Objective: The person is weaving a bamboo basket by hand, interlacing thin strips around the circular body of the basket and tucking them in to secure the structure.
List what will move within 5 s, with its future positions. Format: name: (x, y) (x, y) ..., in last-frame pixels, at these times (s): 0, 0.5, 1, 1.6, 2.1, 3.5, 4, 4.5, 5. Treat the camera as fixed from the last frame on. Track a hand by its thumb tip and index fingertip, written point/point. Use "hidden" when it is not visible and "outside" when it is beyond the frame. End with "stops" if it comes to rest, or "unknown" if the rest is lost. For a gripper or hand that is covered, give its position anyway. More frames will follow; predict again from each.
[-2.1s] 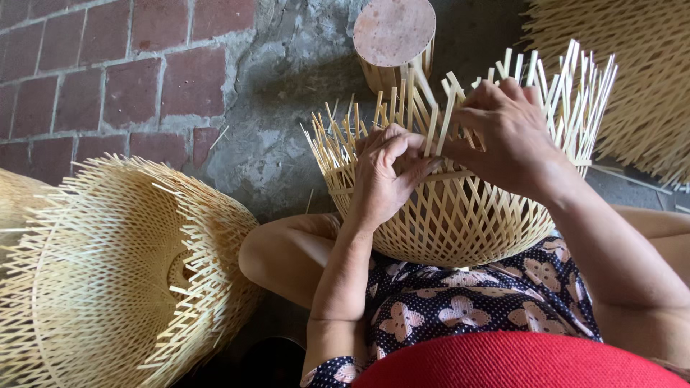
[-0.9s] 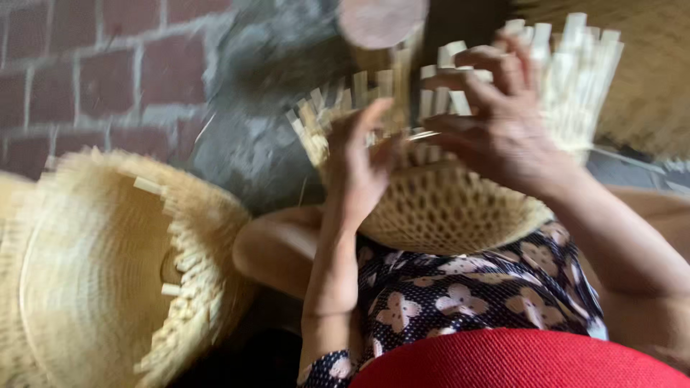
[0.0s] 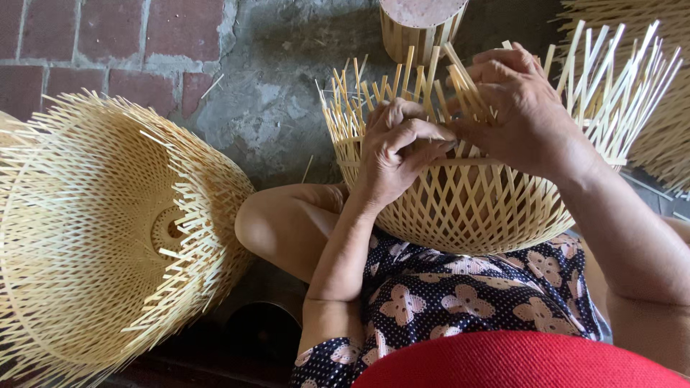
open-weave bamboo basket: (480, 162) (471, 155) (468, 149) (477, 156) (478, 140) (480, 157) stops
left hand: (443, 148)/(439, 137) (433, 140)/(427, 138) (339, 111)/(337, 93) (319, 116)/(332, 119) (397, 121)/(394, 110) (484, 136)/(490, 110) (477, 142)/(472, 120) (468, 133)/(459, 125) (447, 107)/(427, 65)
right hand: (449, 127)/(464, 116) (430, 132)/(434, 67) (518, 142)/(584, 67) (643, 98)/(611, 86) (653, 87)/(640, 91) (492, 131)/(501, 109) (470, 143)/(476, 109) (472, 147)/(480, 126) (472, 141)/(475, 127)

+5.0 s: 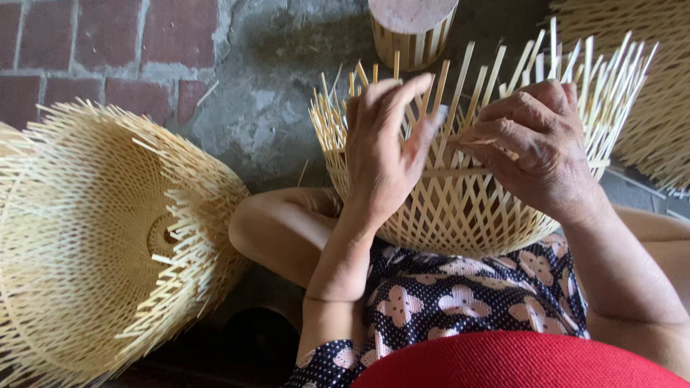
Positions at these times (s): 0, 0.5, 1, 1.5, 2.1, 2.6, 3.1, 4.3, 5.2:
open-weave bamboo basket: (469, 162) (464, 163) (467, 163) (469, 161) (466, 160) (463, 157) (468, 152) (469, 146) (463, 145)
left hand: (440, 114)/(421, 73) (453, 133)/(422, 69) (449, 151)/(438, 123) (447, 154)/(434, 149) (438, 152)/(432, 146) (434, 140)/(427, 123) (313, 117)/(301, 115) (440, 218)/(422, 177) (419, 220)/(404, 181)
right hand: (465, 148)/(468, 135) (468, 155)/(467, 142) (468, 149)/(475, 138) (454, 142)/(449, 129) (442, 148)/(442, 120) (446, 145)/(462, 132) (591, 105)/(633, 75) (634, 140)/(617, 139) (542, 171)/(561, 154)

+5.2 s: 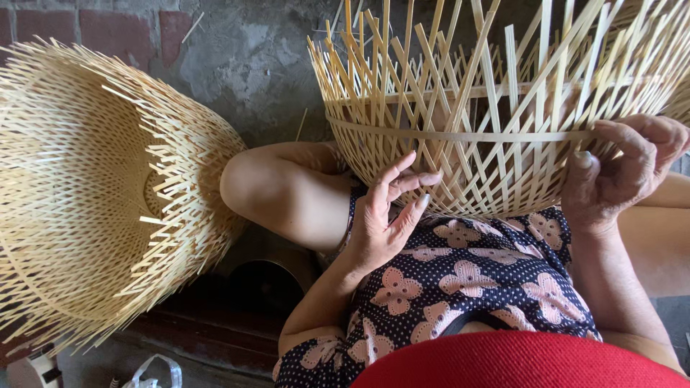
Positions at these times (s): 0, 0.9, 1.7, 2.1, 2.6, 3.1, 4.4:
open-weave bamboo basket: (485, 113) (491, 115) (507, 134) (505, 129) (503, 130) (501, 126) (504, 121)
left hand: (425, 200)/(412, 155) (442, 196)/(429, 145) (511, 134)/(508, 116) (507, 129)/(503, 124) (493, 107)/(493, 55) (460, 116)/(454, 78) (469, 123)/(462, 121)
right hand: (572, 149)/(599, 129) (569, 154)/(590, 133) (534, 120)/(549, 84) (504, 117)/(523, 92) (524, 120)/(530, 115) (492, 128)/(522, 102) (466, 112)/(487, 89)

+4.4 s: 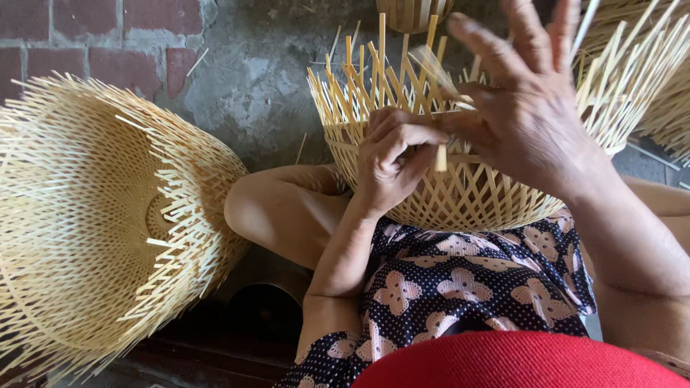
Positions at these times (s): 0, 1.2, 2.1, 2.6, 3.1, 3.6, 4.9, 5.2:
open-weave bamboo basket: (474, 135) (483, 135) (489, 130) (477, 131) (471, 131) (467, 128) (473, 132) (462, 134)
left hand: (445, 139)/(438, 138) (460, 167)/(420, 115) (453, 156)/(410, 101) (458, 263)/(430, 188) (447, 243)/(426, 181) (429, 187)/(418, 192) (404, 190)/(400, 197) (420, 199)/(413, 205)
right hand: (440, 130)/(457, 108) (583, 166)/(671, 76) (592, 146)/(633, 65) (593, 146)/(636, 73) (599, 148)/(634, 76) (608, 140)/(613, 79) (610, 140)/(609, 82) (614, 136)/(599, 80)

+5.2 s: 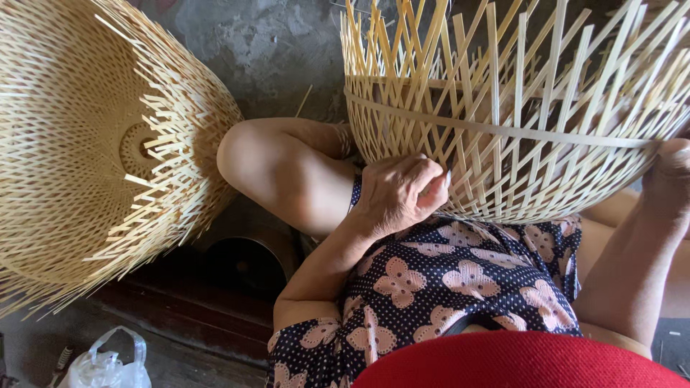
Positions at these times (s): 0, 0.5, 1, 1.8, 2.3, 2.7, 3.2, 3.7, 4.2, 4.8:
open-weave bamboo basket: (507, 113) (506, 112) (501, 123) (500, 121) (515, 119) (500, 122) (501, 122) (498, 126) (507, 117) (511, 114)
left hand: (445, 174)/(435, 179) (417, 155)/(416, 149) (335, 63)/(364, 64) (387, 129)/(380, 127) (468, 184)/(460, 190) (483, 229)/(482, 191) (485, 257)/(492, 183) (465, 233)/(472, 198) (454, 191)/(446, 189) (454, 213)/(457, 160)
right hand: (669, 150)/(665, 85) (671, 147)/(657, 87) (660, 124)/(644, 88) outside outside outside outside/(688, 90) outside outside outside

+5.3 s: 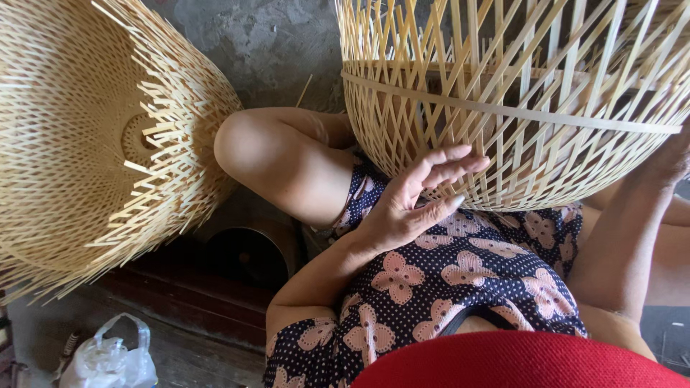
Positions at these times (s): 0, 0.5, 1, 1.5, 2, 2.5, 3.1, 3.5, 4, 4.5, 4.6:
open-weave bamboo basket: (509, 102) (503, 103) (505, 101) (524, 106) (514, 97) (520, 96) (544, 87) (547, 96) (557, 107) (571, 118) (578, 122)
left hand: (453, 200)/(460, 153) (436, 179)/(428, 178) (436, 167)/(427, 171) (478, 146)/(471, 125) (325, 46)/(346, 36) (326, 52)/(361, 53) (485, 67)/(473, 27) (501, 63)/(490, 26) (555, 53)/(571, 21) (595, 63)/(605, 35) (600, 77)/(602, 55)
right hand: outside outside/(682, 70) (689, 84)/(679, 71) outside outside outside outside outside outside (630, 74)/(643, 67) (647, 82)/(646, 72)

